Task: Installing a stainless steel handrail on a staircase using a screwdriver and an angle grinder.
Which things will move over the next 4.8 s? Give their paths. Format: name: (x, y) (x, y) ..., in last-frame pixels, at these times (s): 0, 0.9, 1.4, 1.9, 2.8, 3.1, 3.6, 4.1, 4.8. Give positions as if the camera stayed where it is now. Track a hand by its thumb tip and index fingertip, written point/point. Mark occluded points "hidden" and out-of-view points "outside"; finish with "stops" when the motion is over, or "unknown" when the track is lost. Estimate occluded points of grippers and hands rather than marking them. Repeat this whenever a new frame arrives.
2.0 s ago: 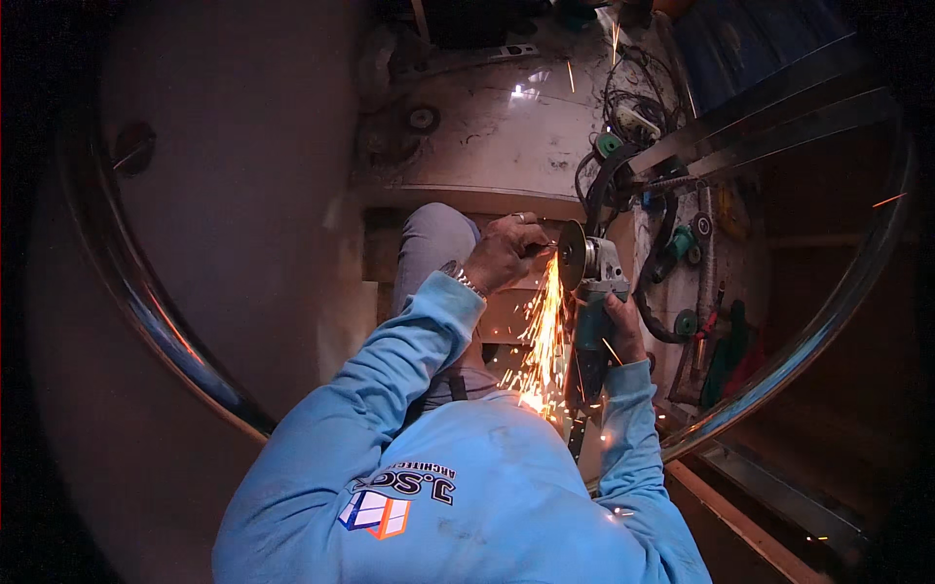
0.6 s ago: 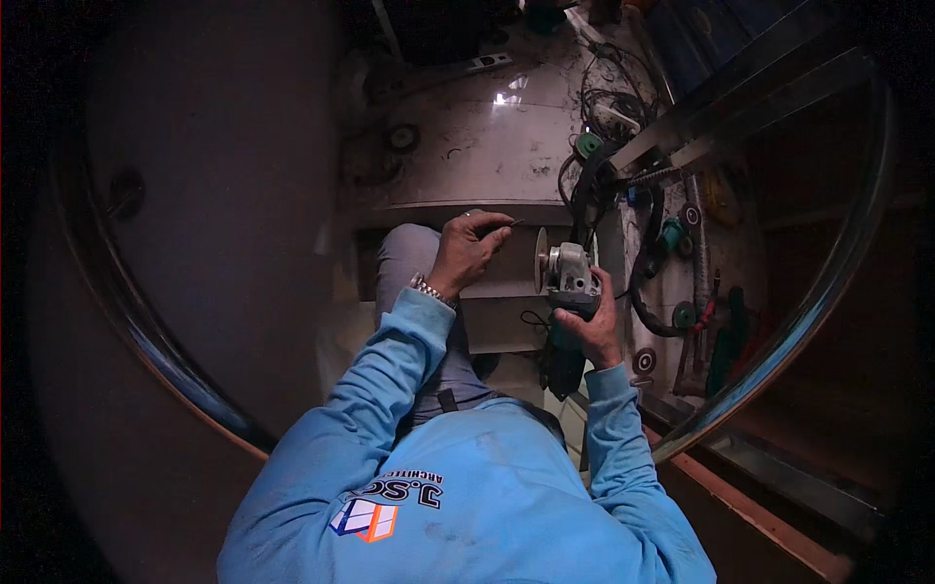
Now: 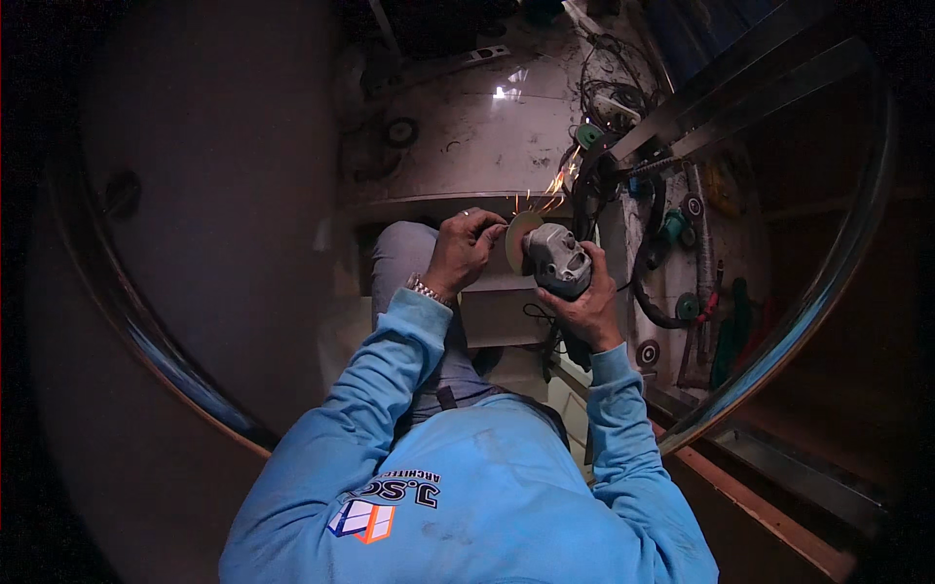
green angle grinder: (561, 269) (569, 272) (577, 275) (570, 268) (570, 267) (580, 271) (574, 263) (569, 271) (581, 272)
right hand: (539, 293)/(578, 243) (550, 296)/(587, 247) (556, 299)/(598, 251) (553, 292)/(590, 243) (552, 293)/(592, 244) (558, 295)/(601, 249) (556, 288)/(594, 239) (553, 297)/(592, 248) (561, 297)/(604, 250)

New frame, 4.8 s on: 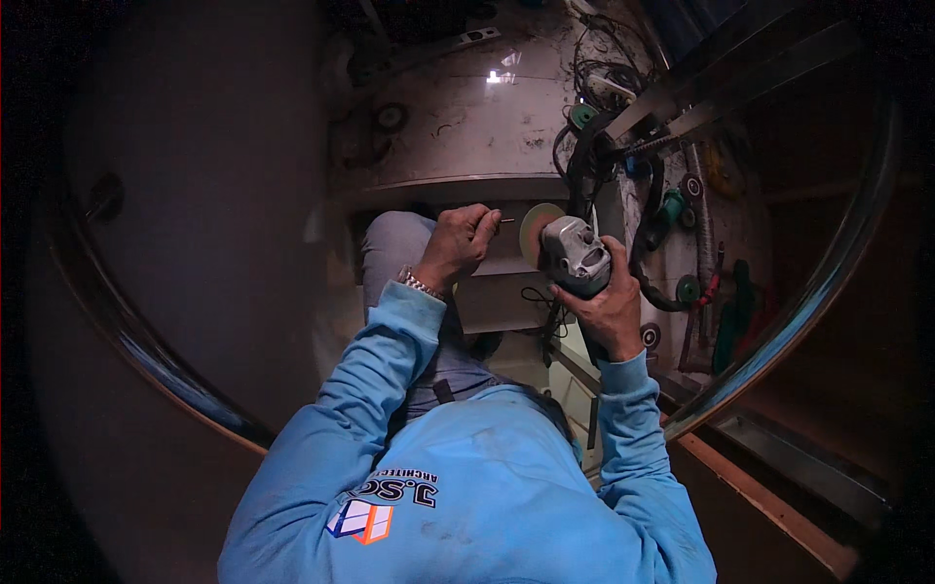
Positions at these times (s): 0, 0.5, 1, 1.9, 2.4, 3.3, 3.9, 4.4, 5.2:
green angle grinder: (577, 261) (569, 254) (568, 268) (577, 263) (583, 278) (585, 283) (598, 286) (591, 273) (589, 254)
small thin metal bit: (505, 220) (506, 225) (506, 230) (510, 235) (519, 245) (521, 245) (526, 247) (526, 237) (523, 234)
left hand: (498, 216)/(491, 227) (502, 222)/(493, 235) (499, 222)/(488, 237) (504, 227)/(493, 247) (514, 240)/(504, 250) (516, 244)/(510, 248) (514, 247)/(511, 249) (520, 241)/(514, 241) (515, 236)/(513, 232)
right hand: (556, 288)/(601, 238) (551, 281)/(591, 230) (550, 295)/(592, 243) (558, 289)/(599, 242) (564, 308)/(605, 253) (566, 314)/(609, 258) (577, 314)/(623, 261) (572, 304)/(615, 250) (570, 284)/(612, 229)

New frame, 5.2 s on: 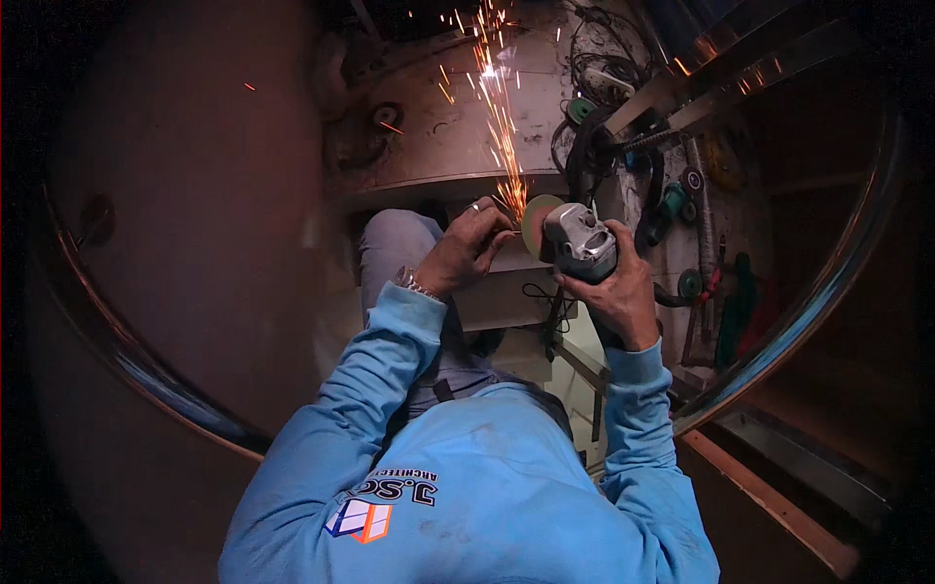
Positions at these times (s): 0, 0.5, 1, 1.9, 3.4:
green angle grinder: (583, 250) (588, 264) (592, 264) (520, 141) (503, 59)
small thin metal bit: (516, 231) (522, 234) (522, 229) (442, 117) (470, 41)
left hand: (509, 233)/(506, 228) (513, 237)/(509, 230) (515, 235)/(512, 225) (437, 119)/(434, 117) (471, 34)/(461, 38)
right hand: (564, 280)/(606, 224) (570, 297)/(613, 239) (582, 261)/(601, 232) (525, 130)/(516, 139) (472, 45)/(475, 44)

